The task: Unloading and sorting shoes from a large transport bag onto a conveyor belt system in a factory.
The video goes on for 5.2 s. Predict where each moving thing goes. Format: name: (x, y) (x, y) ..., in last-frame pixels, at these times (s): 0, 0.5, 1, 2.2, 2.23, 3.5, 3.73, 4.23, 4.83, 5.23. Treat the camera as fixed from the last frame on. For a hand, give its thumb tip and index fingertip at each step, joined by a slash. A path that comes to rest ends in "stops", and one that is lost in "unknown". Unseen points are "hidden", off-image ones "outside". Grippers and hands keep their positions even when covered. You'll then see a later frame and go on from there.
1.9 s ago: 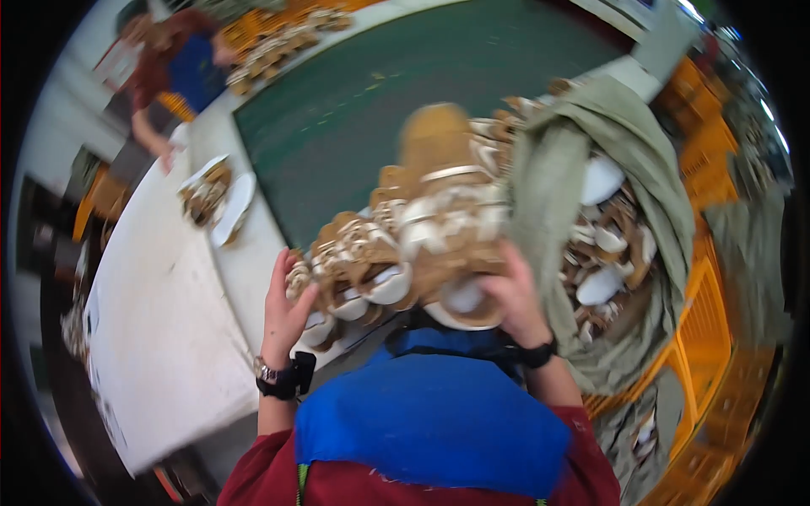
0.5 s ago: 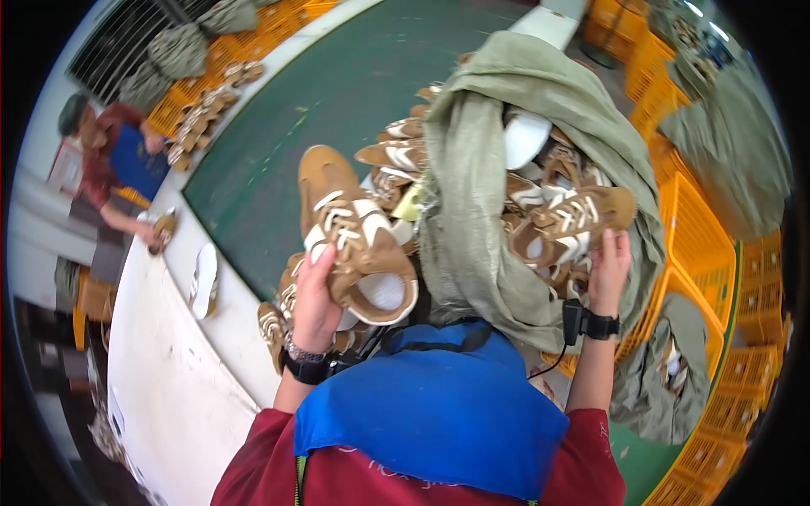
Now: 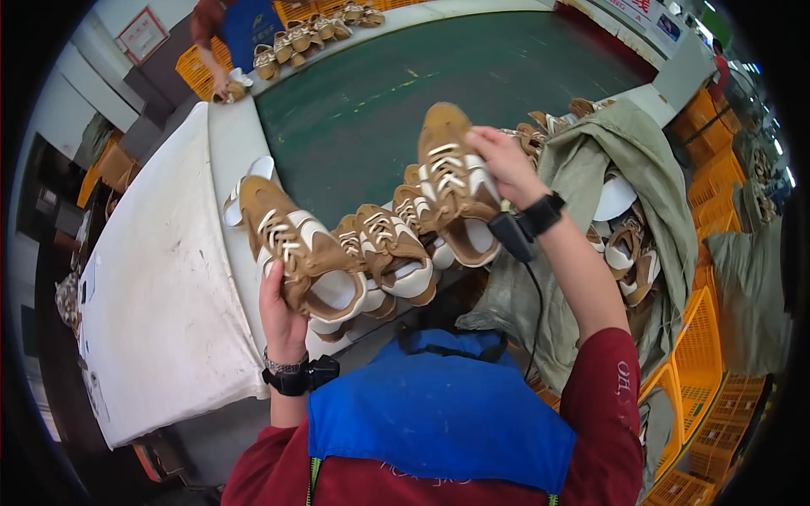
large green woven sack: (601, 240) (601, 240) (601, 240) (601, 240) (601, 240) (601, 240) (616, 255) (605, 253) (601, 232) (645, 248)
brown and white sneaker: (300, 253) (313, 254) (430, 221) (396, 230) (385, 228) (235, 167) (239, 163) (250, 150) stops
brown and white sneaker: (456, 186) (451, 203) stops
brown and white sneaker: hidden hidden hidden (603, 286) (613, 286) (499, 174) stops
left hand: (279, 262)/(289, 244) (284, 267)/(297, 253) (376, 227)/(382, 202) (359, 242)/(361, 214) (350, 243)/(351, 215) (237, 193)/(233, 192) (253, 165)/(250, 158) (493, 246)/(535, 217) (567, 239)/(588, 203) (587, 284)/(596, 234)
right hand: (469, 139)/(462, 136) (506, 205)/(492, 183) (605, 221)/(599, 223) (592, 296)/(616, 284) (598, 294)/(621, 284) (579, 255)/(591, 230) (550, 324)/(583, 311) (526, 327)/(545, 308) (599, 355)/(595, 354) (723, 358)/(720, 338)

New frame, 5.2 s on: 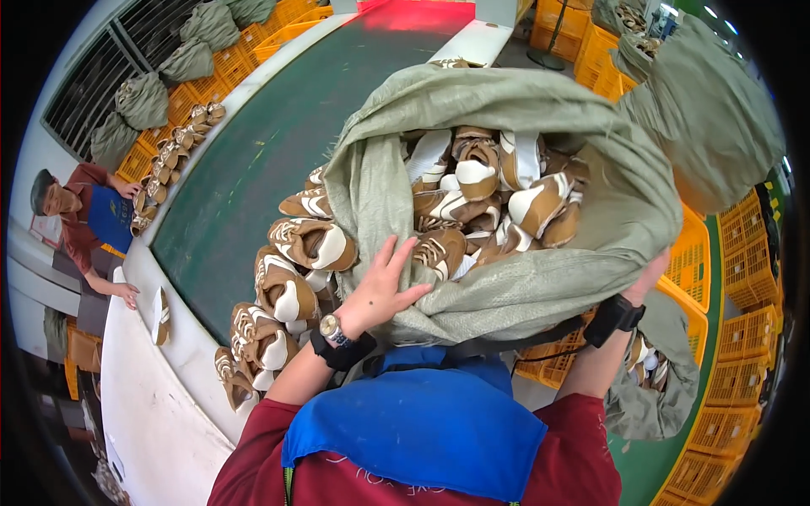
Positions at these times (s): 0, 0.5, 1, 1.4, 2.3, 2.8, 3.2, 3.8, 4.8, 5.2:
large green woven sack: (500, 202) (494, 227) (476, 205) (496, 202) (479, 223) (489, 236) (488, 238) (495, 227) (489, 219) (477, 228)
orange plastic crate: (498, 392) (498, 392) (498, 392) (498, 392) (498, 392) (469, 320) (490, 334) (496, 344) (499, 356) hidden
left hand: (426, 291)/(411, 240) (424, 293)/(425, 261) (410, 288)/(420, 276) (428, 252)/(437, 240) (486, 147)/(474, 136) (486, 138)/(498, 124) (506, 161)/(506, 145) (522, 214)/(515, 185) (450, 297)/(455, 283) (429, 324)/(436, 319)
right hand: (662, 250)/(648, 230) (594, 249)/(582, 241) (458, 251)/(442, 249) (561, 173)/(543, 161) (578, 242)/(570, 240) (477, 323)/(486, 321) (493, 328)/(501, 322) (499, 339)/(507, 332) (558, 188)/(554, 188) (530, 207)/(528, 204)

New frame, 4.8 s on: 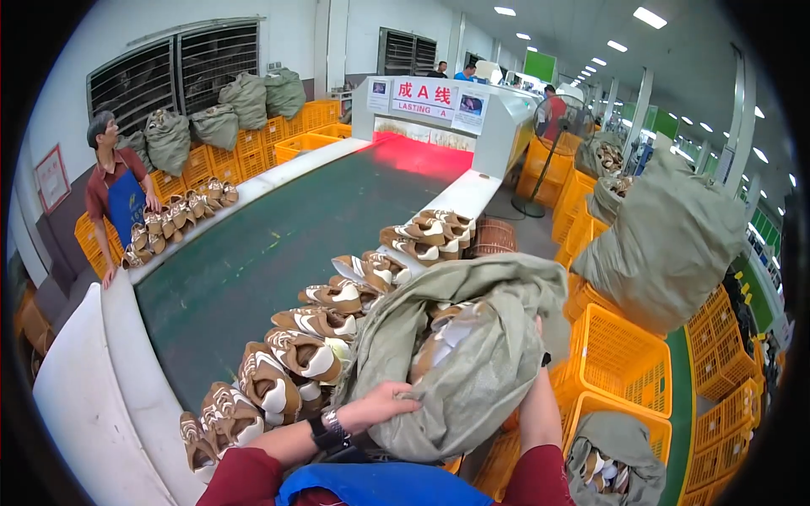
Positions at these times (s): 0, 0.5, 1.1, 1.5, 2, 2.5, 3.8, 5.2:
large green woven sack: (456, 354) (444, 363) (453, 374) (446, 376) (451, 374) (457, 372) (448, 376) (448, 376)
brown and white sneaker: hidden hidden (415, 388) (415, 388) (415, 388) (429, 404) (393, 405) (396, 399)
brown and white sneaker: hidden hidden (450, 378) (450, 378) (450, 378) (450, 378) (428, 402) (405, 401)
left hand: (416, 412)/(422, 403) (392, 436)/(399, 433) (390, 447)/(406, 441) (370, 455)/(395, 449) (389, 420)/(405, 411) (397, 405)/(404, 376) (392, 413)/(398, 415) (400, 407)/(402, 407)
right hand: (521, 330)/(518, 330) (494, 347)/(492, 345) (557, 385)/(568, 380) (503, 438)/(524, 415) (506, 423)/(522, 407) (466, 454)/(469, 454) (443, 456)/(443, 422) (437, 421)/(431, 401)

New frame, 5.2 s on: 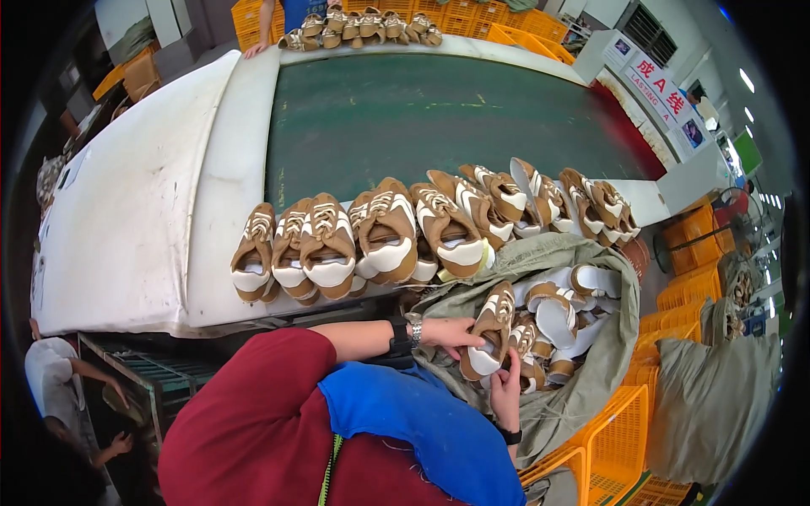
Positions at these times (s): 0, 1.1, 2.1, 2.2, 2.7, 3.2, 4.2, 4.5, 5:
brown and white sneaker: (489, 331) (626, 161) (516, 189) (516, 189) (516, 189) (463, 170) (503, 205) (515, 205) (515, 205)
brown and white sneaker: (554, 314) (554, 314) (554, 314) (554, 314) (544, 327) (536, 328) stops
left hand: (485, 341)/(480, 339) (445, 347)/(447, 336) (432, 344)/(439, 336) (433, 345)/(439, 336) (444, 356)/(468, 335) (452, 165)/(438, 158) (519, 222)/(527, 210) (509, 223)/(522, 211) (450, 364)/(473, 352)
right hand: (497, 376)/(508, 355) (591, 215)/(602, 204) (570, 264)/(574, 242) (558, 311)/(570, 283) (530, 341)/(540, 325) (533, 249)/(531, 233) (550, 270)/(555, 255) (560, 324)/(566, 313) (526, 384)/(542, 373)

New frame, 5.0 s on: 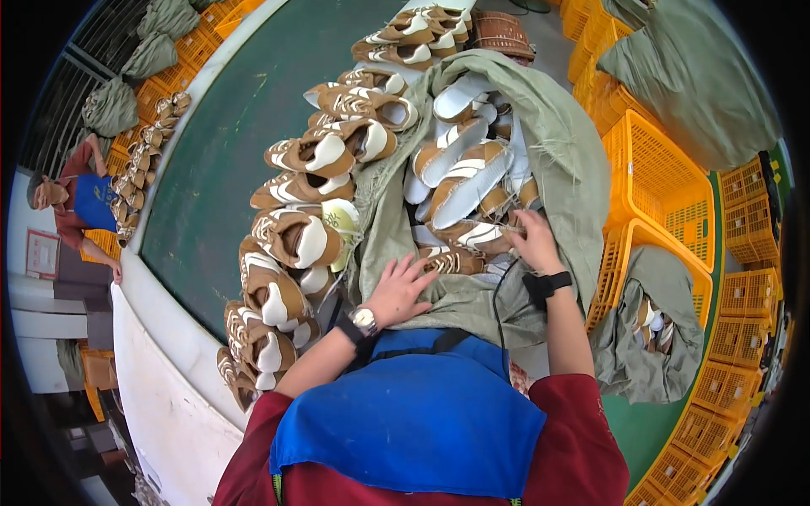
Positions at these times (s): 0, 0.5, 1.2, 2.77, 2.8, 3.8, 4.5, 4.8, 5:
large green woven sack: (478, 202) (483, 201) (476, 204) (497, 192) (502, 197) (500, 200) (488, 184) (484, 174) (494, 175)
left hand: (427, 303)/(432, 275) (442, 295)/(436, 279) (419, 332)/(427, 335) (441, 227)/(444, 184) (446, 210)/(449, 158) (607, 206)/(581, 203) (456, 109)/(445, 67) (451, 139)/(431, 110) (442, 152)/(435, 128)
right hand: (517, 235)/(519, 212) (483, 278)/(483, 273) (484, 297)/(486, 284) (533, 181)/(524, 166) (523, 199)/(513, 181) (621, 169)/(622, 164) (562, 129)/(561, 126) (570, 137)/(590, 112) (581, 153)/(597, 121)

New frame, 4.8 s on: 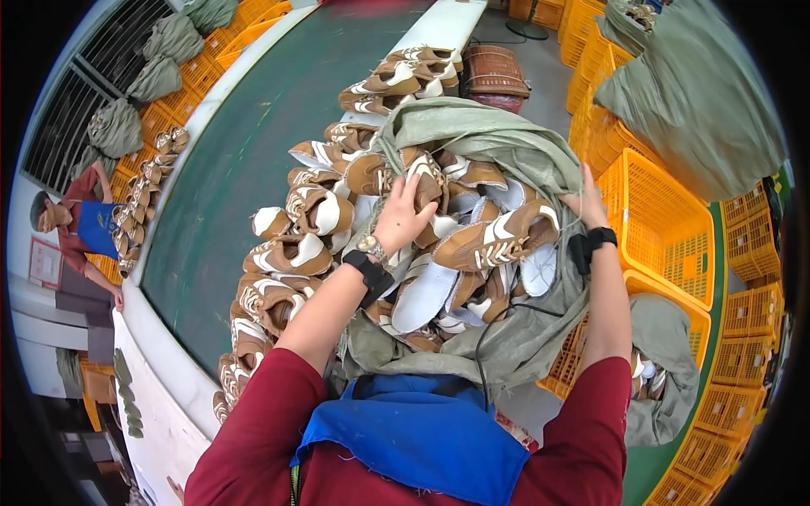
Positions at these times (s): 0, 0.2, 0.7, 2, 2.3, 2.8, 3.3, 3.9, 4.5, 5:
large green woven sack: (466, 240) (472, 247) (472, 261) (440, 261) (442, 265) (462, 277) (464, 262) (470, 286) (468, 264) (468, 264)
brown and white sneaker: (270, 223) (270, 223) (270, 223) (275, 220) (292, 212) stops
brown and white sneaker: (429, 194) (431, 206) (433, 234) stops
brown and white sneaker: (496, 238) (496, 238) (496, 238) (496, 238) (496, 238) (496, 238) (496, 238) (496, 238) (492, 351) (454, 304)
left hand: (432, 207)/(412, 175) (422, 221)/(416, 193) (402, 272)/(387, 238) (281, 222)/(269, 219) (294, 209)/(288, 207) (318, 310)/(313, 268) (384, 379)/(392, 375) (344, 448)/(346, 423) (313, 458)/(309, 437) unknown
right hand: (560, 193)/(582, 163) (569, 213)/(588, 174) (577, 223)/(593, 199) (557, 240)/(559, 228) (557, 240)/(560, 230) (588, 280)/(607, 250) (549, 308)/(550, 298) (564, 325)/(578, 312) (516, 310)/(527, 307) (482, 303)/(493, 295)

